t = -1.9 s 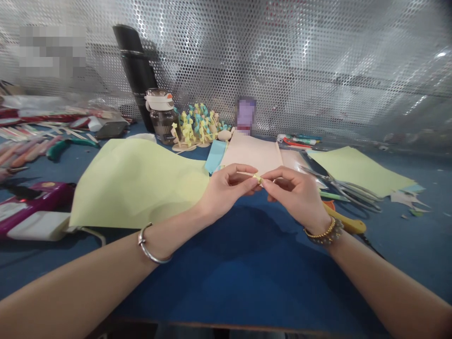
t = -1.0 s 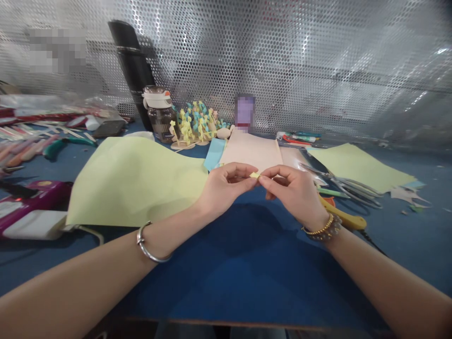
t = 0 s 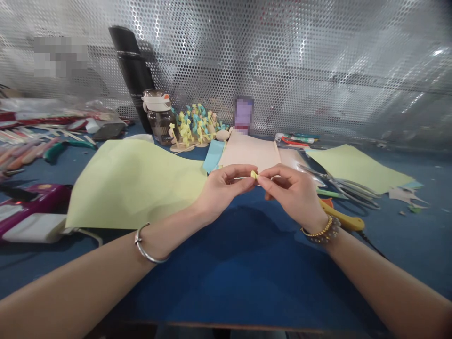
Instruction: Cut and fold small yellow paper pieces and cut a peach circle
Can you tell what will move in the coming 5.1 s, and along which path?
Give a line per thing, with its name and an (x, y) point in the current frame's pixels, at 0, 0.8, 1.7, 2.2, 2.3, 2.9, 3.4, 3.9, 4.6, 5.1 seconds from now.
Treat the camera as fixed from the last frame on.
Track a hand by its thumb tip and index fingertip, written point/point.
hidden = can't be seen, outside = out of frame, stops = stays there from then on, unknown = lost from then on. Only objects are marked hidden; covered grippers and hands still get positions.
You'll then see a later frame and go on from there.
large metal scissors: (338, 185) (338, 185) (338, 185) (338, 185) (338, 185) (338, 185) (338, 185) (338, 185) (335, 184) (349, 180)
left hand: (256, 180)/(256, 171) (253, 179)/(260, 169) (260, 184)/(263, 172) (257, 180)/(260, 171) (257, 180)/(259, 171) (256, 181)/(258, 173) (256, 182)/(258, 173) (254, 180)/(257, 173) (257, 186)/(259, 180) (252, 177)/(250, 173)
right hand: (259, 179)/(259, 181) (260, 179)/(262, 175) (260, 177)/(262, 178) (260, 176)/(260, 180) (261, 175)/(260, 180) (260, 175)/(258, 182) (262, 174)/(260, 182) (315, 183)/(311, 179) (352, 190)/(345, 188) (345, 193)/(343, 192)

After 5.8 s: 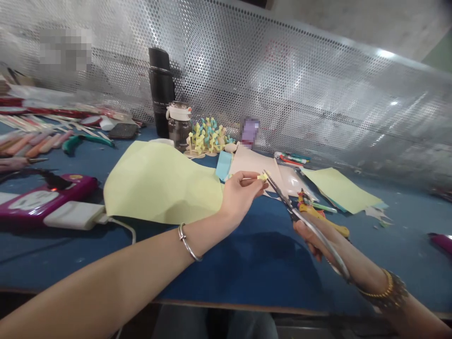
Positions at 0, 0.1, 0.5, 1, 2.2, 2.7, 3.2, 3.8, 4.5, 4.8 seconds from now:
small folded yellow paper piece on a toothpick: (262, 176) (262, 176) (262, 176) (262, 177) (262, 179) (261, 179) (271, 182) (273, 190) (273, 192) (274, 194)
large metal scissors: (300, 218) (300, 216) (298, 216) (298, 216) (298, 216) (300, 217) (317, 210) (337, 201) stops
left hand: (266, 180)/(260, 176) (267, 180)/(260, 176) (267, 180)/(261, 177) (267, 181)/(261, 177) (265, 181)/(261, 178) (265, 180)/(260, 178) (272, 184)/(270, 181) (277, 192)/(275, 188) (276, 195)/(275, 190) (279, 196)/(276, 192)

